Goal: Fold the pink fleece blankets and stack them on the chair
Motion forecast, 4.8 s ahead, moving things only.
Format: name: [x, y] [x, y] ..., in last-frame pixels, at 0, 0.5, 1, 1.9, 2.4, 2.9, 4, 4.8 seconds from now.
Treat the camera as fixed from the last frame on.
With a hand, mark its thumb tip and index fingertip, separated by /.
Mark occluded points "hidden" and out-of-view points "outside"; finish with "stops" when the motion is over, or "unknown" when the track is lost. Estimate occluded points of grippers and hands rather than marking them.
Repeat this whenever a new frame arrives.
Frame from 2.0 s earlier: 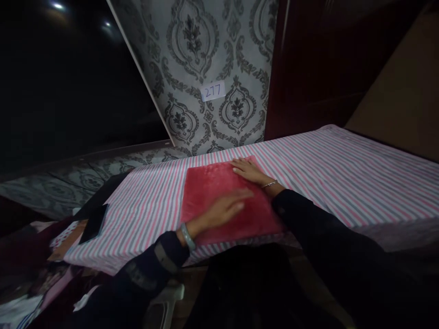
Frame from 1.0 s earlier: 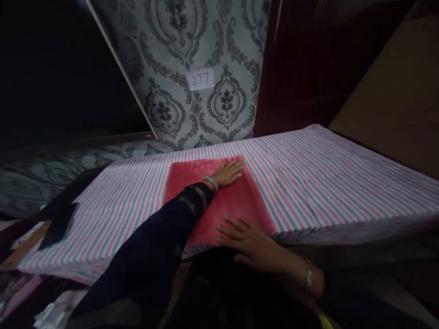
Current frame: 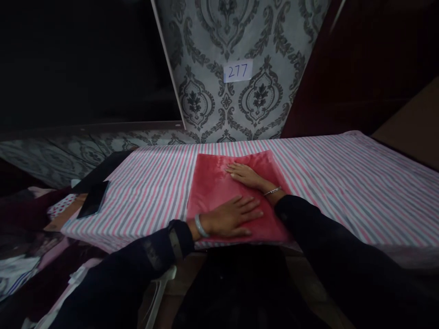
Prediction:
left hand: [253, 234]/[265, 212] [217, 219]/[229, 201] [213, 169]/[220, 168] [240, 171]/[245, 161] [273, 175]/[277, 166] [275, 177]/[277, 165] [251, 181]/[255, 171] [219, 172]/[225, 166]
right hand: [230, 174]/[222, 170] [214, 174]/[209, 166] [200, 188]/[195, 177] [246, 193]/[237, 178] [260, 204]/[252, 187] [279, 260]/[264, 231] [251, 271]/[233, 240] [212, 218]/[201, 201]

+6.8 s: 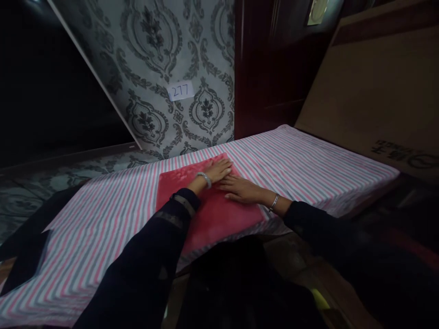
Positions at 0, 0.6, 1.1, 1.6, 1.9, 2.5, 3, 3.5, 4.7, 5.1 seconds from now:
pink fleece blanket: [209, 201] [209, 201] [209, 201] [209, 201] [209, 201] [209, 201] [203, 202] [198, 195] [207, 203] [206, 201]
left hand: [229, 170]/[232, 164] [235, 173]/[236, 167] [220, 173]/[225, 168] [217, 187]/[221, 178] [211, 182]/[211, 169] [179, 189]/[170, 180] [166, 188]/[166, 193] [159, 177]/[156, 176] [168, 217]/[166, 201] [161, 193]/[153, 184]
right hand: [222, 199]/[212, 190] [243, 245]/[228, 224] [222, 218]/[207, 205] [222, 261]/[205, 243] [222, 229]/[209, 211] [224, 181]/[227, 168] [228, 174]/[228, 180] [229, 169]/[227, 165] [240, 193]/[240, 181] [232, 167]/[235, 158]

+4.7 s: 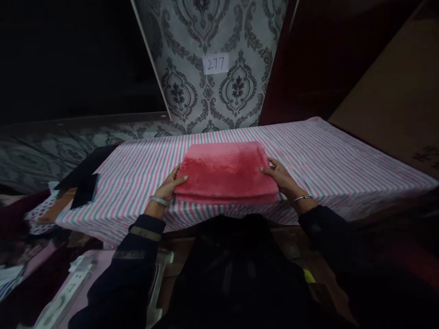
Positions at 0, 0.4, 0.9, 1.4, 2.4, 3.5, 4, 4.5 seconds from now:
pink fleece blanket: [225, 173] [224, 171] [224, 170] [224, 170] [222, 171] [242, 177] [237, 181] [232, 179]
left hand: [191, 177]/[189, 166] [187, 157]/[179, 149] [206, 157]/[199, 151] [206, 157]/[199, 151] [190, 170]/[191, 169] [204, 187]/[209, 187] [210, 193]/[211, 186] [206, 190]/[205, 184]
right hand: [257, 169]/[258, 161] [254, 145]/[258, 138] [238, 151]/[243, 146] [239, 153]/[244, 147] [260, 167]/[255, 166] unknown

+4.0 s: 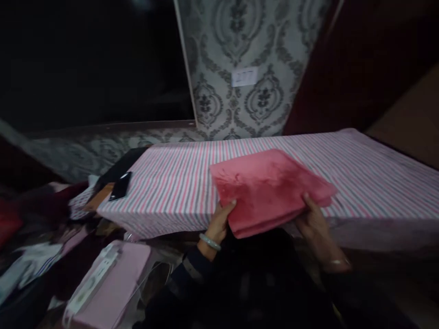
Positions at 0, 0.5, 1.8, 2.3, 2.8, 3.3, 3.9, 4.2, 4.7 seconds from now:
pink fleece blanket: [266, 190] [259, 188] [238, 173] [239, 173] [231, 171] stops
left hand: [239, 200]/[237, 192] [233, 196]/[231, 190] [244, 148]/[243, 144] [265, 158]/[269, 164] [263, 161]/[267, 164] [260, 162]/[268, 159] [261, 163]/[268, 164] [259, 161]/[265, 162] [259, 159]/[265, 161]

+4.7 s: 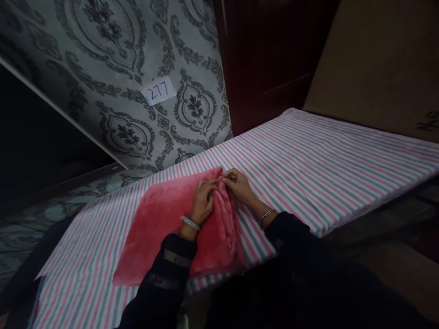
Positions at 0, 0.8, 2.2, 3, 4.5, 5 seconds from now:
pink fleece blanket: [180, 225] [189, 226] [183, 225] [185, 228] [209, 240] [198, 233]
left hand: [211, 192]/[219, 191] [212, 191]/[225, 186] [230, 197]/[223, 180] [138, 227]/[140, 231] [163, 244]/[161, 225] [145, 228]/[142, 211]
right hand: [222, 179]/[225, 178] [224, 182]/[224, 180] [226, 183]/[225, 180] [219, 197]/[223, 192] [242, 205]/[235, 211] [234, 190]/[223, 192]

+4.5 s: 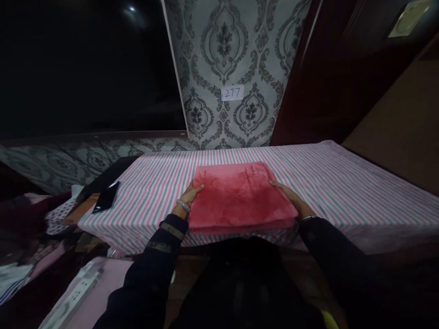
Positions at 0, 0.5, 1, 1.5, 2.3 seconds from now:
pink fleece blanket: [237, 196] [235, 185] [231, 188] [233, 188] [218, 200]
left hand: [207, 186]/[203, 178] [203, 169]/[198, 162] [197, 187]/[199, 183] [195, 202]/[194, 199] [197, 224]/[194, 224]
right hand: [267, 185]/[258, 189] [269, 168]/[259, 169] [263, 180]/[255, 182] [264, 183]/[256, 181] [255, 207]/[253, 199]

